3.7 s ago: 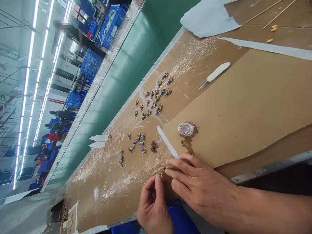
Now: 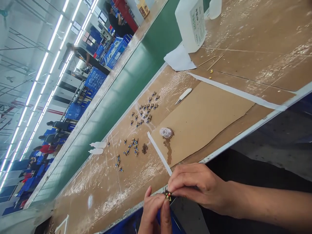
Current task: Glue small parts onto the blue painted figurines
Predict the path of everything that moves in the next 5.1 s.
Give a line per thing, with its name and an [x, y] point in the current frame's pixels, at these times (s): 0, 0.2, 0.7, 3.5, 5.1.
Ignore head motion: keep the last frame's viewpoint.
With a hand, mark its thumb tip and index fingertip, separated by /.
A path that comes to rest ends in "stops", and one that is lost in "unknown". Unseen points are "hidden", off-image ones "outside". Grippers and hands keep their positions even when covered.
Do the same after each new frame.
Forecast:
small blue and gold figurine: [168, 196] [174, 200] [180, 207] [189, 216] [181, 217]
left hand: [165, 199]/[168, 198] [168, 200]/[173, 206] [174, 206]/[177, 215] unknown
right hand: [175, 193]/[171, 194] [183, 200]/[176, 200] [188, 205]/[182, 208] [195, 211]/[189, 215] [186, 214]/[183, 215]

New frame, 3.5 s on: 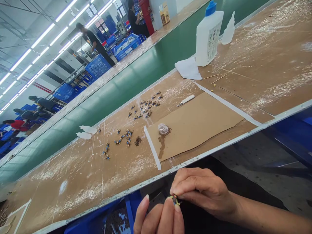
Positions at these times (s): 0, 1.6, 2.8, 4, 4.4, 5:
small blue and gold figurine: [175, 199] [166, 200] [171, 200] [173, 198] [132, 137] hidden
right hand: [180, 197]/[176, 197] [172, 197]/[168, 199] [180, 201]/[174, 201] [179, 196]/[171, 194] [200, 148]/[193, 141] [207, 122]/[199, 121]

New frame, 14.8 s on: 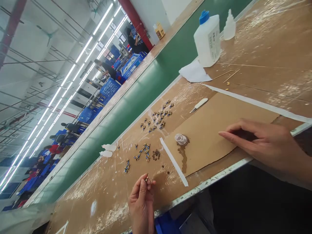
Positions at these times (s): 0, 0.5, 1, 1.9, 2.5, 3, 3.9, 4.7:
small blue and gold figurine: [147, 179] [164, 152] [179, 134] [181, 135] [164, 176] [166, 175] [165, 176] [168, 171]
left hand: [144, 182]/[144, 176] [165, 157]/[159, 153] [179, 135]/[177, 135] [180, 134]/[178, 135] [162, 180]/[157, 180] [165, 177]/[161, 178] [166, 180]/[160, 180] [170, 173]/[164, 174]
right hand: [227, 133]/[228, 135] [228, 131]/[231, 136] [227, 130]/[233, 134] [229, 130]/[235, 134] [229, 136]/[232, 141] [185, 186]/[182, 184] [197, 199]/[197, 201] [200, 195]/[202, 201]

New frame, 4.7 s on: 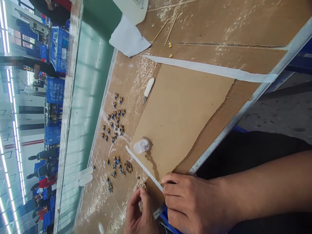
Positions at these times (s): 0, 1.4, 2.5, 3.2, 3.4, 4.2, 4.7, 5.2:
small blue and gold figurine: [144, 186] [143, 193] outside [98, 161] [101, 161] [106, 148] stops
tiny brown part: [145, 184] [145, 190] outside hidden hidden hidden hidden hidden
left hand: [146, 189]/[141, 191] [144, 198]/[139, 195] outside [101, 165]/[101, 161] [104, 167]/[106, 163] [104, 148]/[107, 149] [111, 167]/[113, 166] [140, 186]/[140, 181]
right hand: [175, 215]/[179, 215] [170, 218]/[170, 218] outside [173, 141]/[160, 146] [173, 141]/[161, 145] [173, 145]/[161, 146] [174, 148]/[165, 145] [172, 146]/[163, 145]

